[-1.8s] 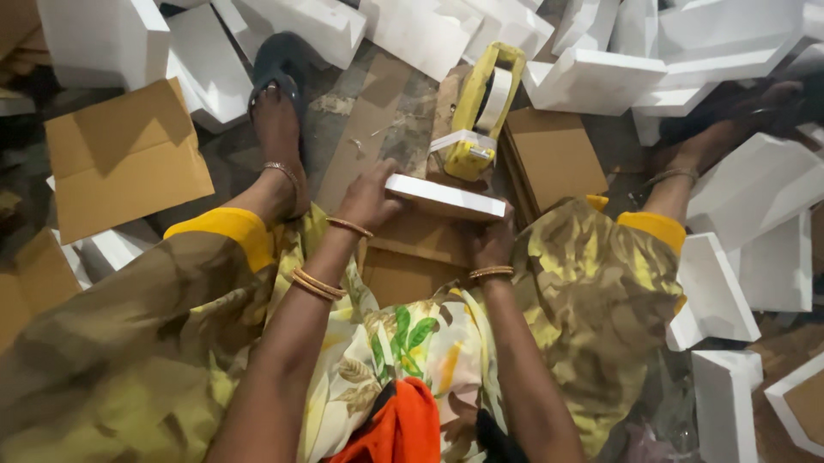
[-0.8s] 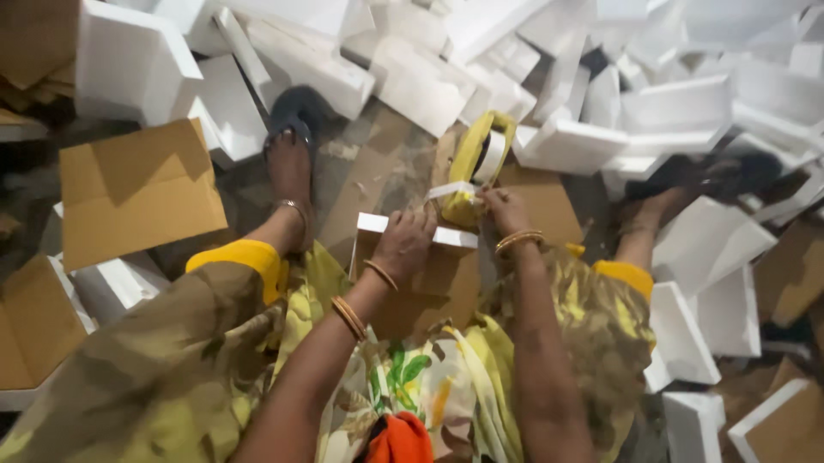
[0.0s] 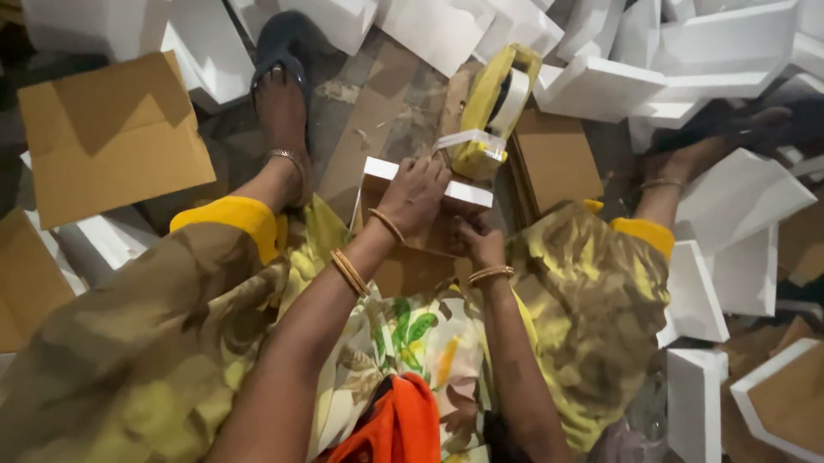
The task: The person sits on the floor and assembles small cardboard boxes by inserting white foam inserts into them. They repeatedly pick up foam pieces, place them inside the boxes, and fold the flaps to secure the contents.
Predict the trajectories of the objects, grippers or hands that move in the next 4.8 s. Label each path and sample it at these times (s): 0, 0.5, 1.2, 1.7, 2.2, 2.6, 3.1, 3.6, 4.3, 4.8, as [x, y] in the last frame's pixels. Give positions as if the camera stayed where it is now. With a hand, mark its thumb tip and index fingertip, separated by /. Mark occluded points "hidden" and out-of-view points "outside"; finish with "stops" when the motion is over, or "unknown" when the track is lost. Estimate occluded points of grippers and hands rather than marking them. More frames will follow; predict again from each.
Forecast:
left hand: [437, 190]/[443, 179] [428, 192]/[439, 175] [432, 191]/[442, 175] [443, 204]/[455, 193] [443, 204]/[456, 192] [434, 199]/[449, 188] [402, 185]/[416, 162] [396, 188]/[401, 163] [383, 187]/[396, 152] [382, 189]/[394, 151]
right hand: [462, 224]/[459, 218] [468, 216]/[478, 201] [466, 180]/[492, 141] [468, 201]/[463, 187] [462, 227]/[475, 209] [469, 223]/[478, 206] [491, 217]/[492, 205] [484, 218]/[491, 204] [475, 218]/[483, 203] [474, 218]/[479, 205]

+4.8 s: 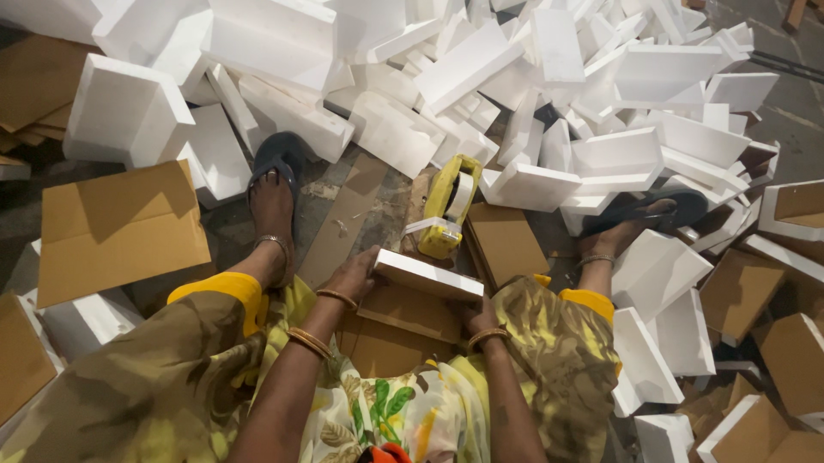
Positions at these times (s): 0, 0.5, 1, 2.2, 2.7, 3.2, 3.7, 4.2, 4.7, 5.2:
white foam corner with cardboard lining: [418, 298] [420, 299] [428, 304] [435, 302] [439, 311] [455, 311] [454, 308] [450, 308] [450, 319] [449, 321]
left hand: [369, 280]/[377, 247] [370, 283]/[378, 252] [381, 289]/[385, 252] [405, 271]/[412, 250] [414, 275]/[429, 262] [419, 283]/[428, 263] [429, 290]/[422, 269] [411, 288]/[421, 265] [405, 293]/[423, 274] [411, 293]/[424, 278]
right hand: [452, 301]/[455, 290] [453, 305]/[454, 293] [473, 309]/[472, 296] [480, 314]/[484, 293] [458, 225]/[455, 232] [425, 303]/[424, 299] [422, 305]/[422, 302] [446, 259]/[461, 230] [436, 269]/[461, 224] [438, 272]/[460, 244]

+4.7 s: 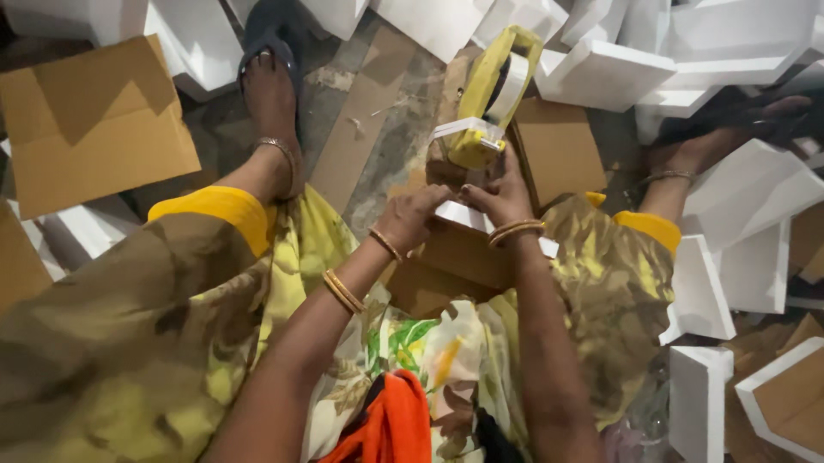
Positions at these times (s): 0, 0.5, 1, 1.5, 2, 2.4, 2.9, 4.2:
white foam corner with cardboard lining: [476, 250] [475, 251] [472, 246] [473, 245] [480, 247] [476, 251] [521, 218] [426, 216]
left hand: [427, 216]/[448, 196] [433, 217]/[449, 201] [429, 217]/[447, 200] [435, 220]/[445, 198] [464, 229]/[468, 184] [427, 225]/[445, 178] [517, 221]/[511, 136] [439, 189]/[441, 179]
right hand: [465, 190]/[501, 134] [467, 194]/[497, 160] [463, 201]/[465, 196] [482, 198]/[492, 182] [488, 240]/[488, 216] [489, 247]/[489, 216] [510, 235]/[527, 220] [486, 199]/[485, 198]

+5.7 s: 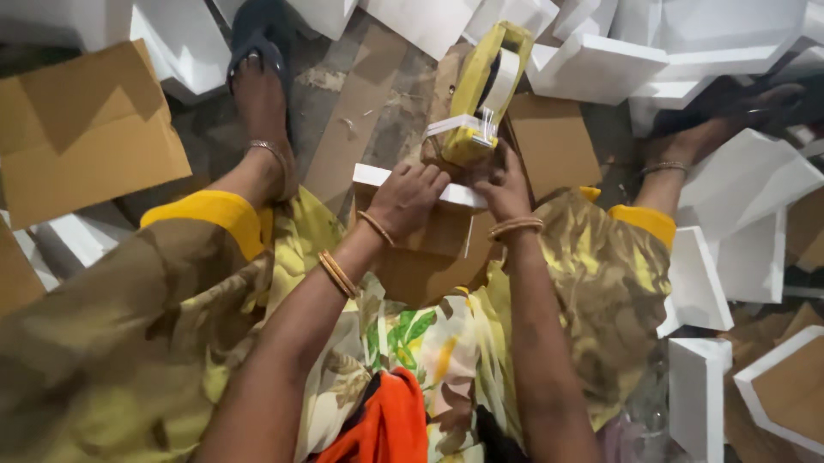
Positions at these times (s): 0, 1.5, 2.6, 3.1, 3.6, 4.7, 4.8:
white foam corner with cardboard lining: [422, 219] [457, 229] [481, 220] [474, 224] [469, 242] stops
left hand: [431, 195]/[442, 181] [417, 194]/[432, 174] [447, 203]/[443, 178] [433, 207]/[440, 172] [429, 217]/[438, 196] [427, 213]/[434, 193] [433, 217]/[438, 189]
right hand: [473, 185]/[495, 137] [501, 132]/[492, 138] [436, 223]/[435, 216] [466, 163]/[490, 126] [458, 189]/[485, 141] [476, 241]/[485, 206] [483, 239]/[486, 207]

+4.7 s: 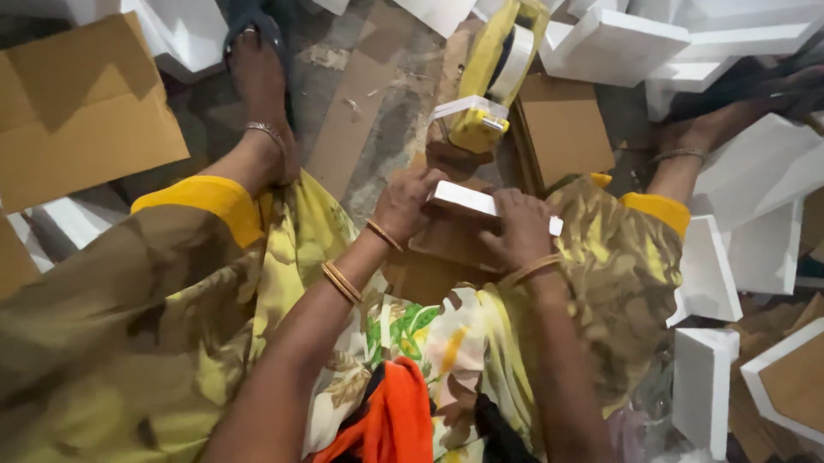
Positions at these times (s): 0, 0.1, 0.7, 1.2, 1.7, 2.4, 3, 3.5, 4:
white foam corner with cardboard lining: [476, 231] [479, 234] [474, 234] [602, 204] hidden hidden hidden hidden hidden
white L-shaped foam insert: [614, 46] [614, 46] [614, 46] [614, 46] [614, 46] [614, 46] [647, 71] [476, 229] [498, 212]
creased brown cardboard sheet: hidden hidden [449, 243] [449, 243] [449, 243] [449, 243] [449, 243] [449, 243] [415, 238]
left hand: [434, 206]/[442, 185] [440, 211]/[446, 181] [432, 210]/[443, 162] [431, 197]/[420, 176] [426, 223]/[425, 183] [422, 225]/[432, 181] [409, 215]/[424, 172] [386, 197]/[394, 166] [413, 227]/[414, 192]
right hand: [484, 235]/[494, 200] [491, 234]/[495, 201] [490, 235]/[493, 200] [609, 219]/[627, 210] [264, 293]/[246, 220] [559, 161]/[591, 136] [607, 88]/[654, 79] [458, 283]/[482, 267] [483, 254]/[504, 234]

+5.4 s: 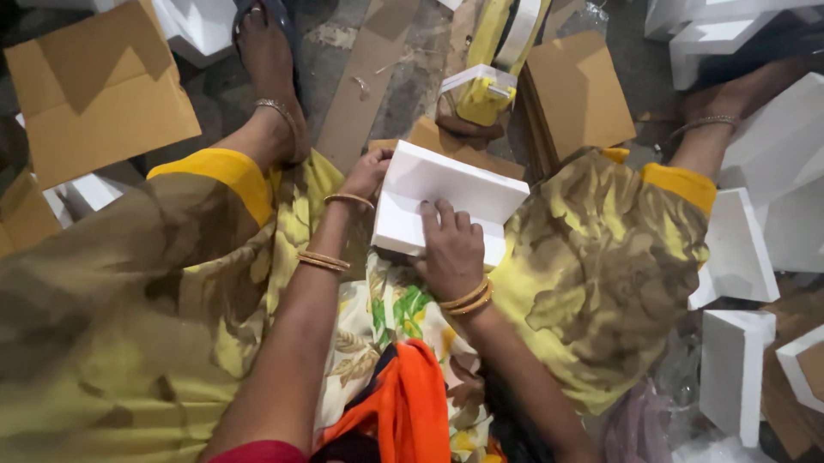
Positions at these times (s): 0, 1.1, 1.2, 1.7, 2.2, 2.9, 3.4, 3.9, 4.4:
white L-shaped foam insert: [447, 203] [440, 196] [441, 191] [434, 178] [441, 181] [415, 174] [335, 68] [388, 114] [398, 162]
creased brown cardboard sheet: [453, 157] [452, 190] [441, 192] [441, 192] [441, 192] [445, 196] [419, 176] [495, 134] [430, 111]
left hand: [398, 159]/[403, 153] [403, 179]/[408, 151] [405, 179]/[410, 144] [442, 176]/[435, 147] [452, 175]/[442, 150] [421, 156]/[420, 117] [288, 30]/[277, 7] [364, 98]/[371, 96] [386, 134]/[373, 117]
right hand: [417, 256]/[425, 202] [392, 236]/[421, 187] [398, 225]/[412, 182] [396, 220]/[407, 186] [503, 189]/[518, 156] [481, 187]/[478, 177] [472, 206]/[468, 187] [488, 207]/[481, 197] [511, 206]/[510, 198]

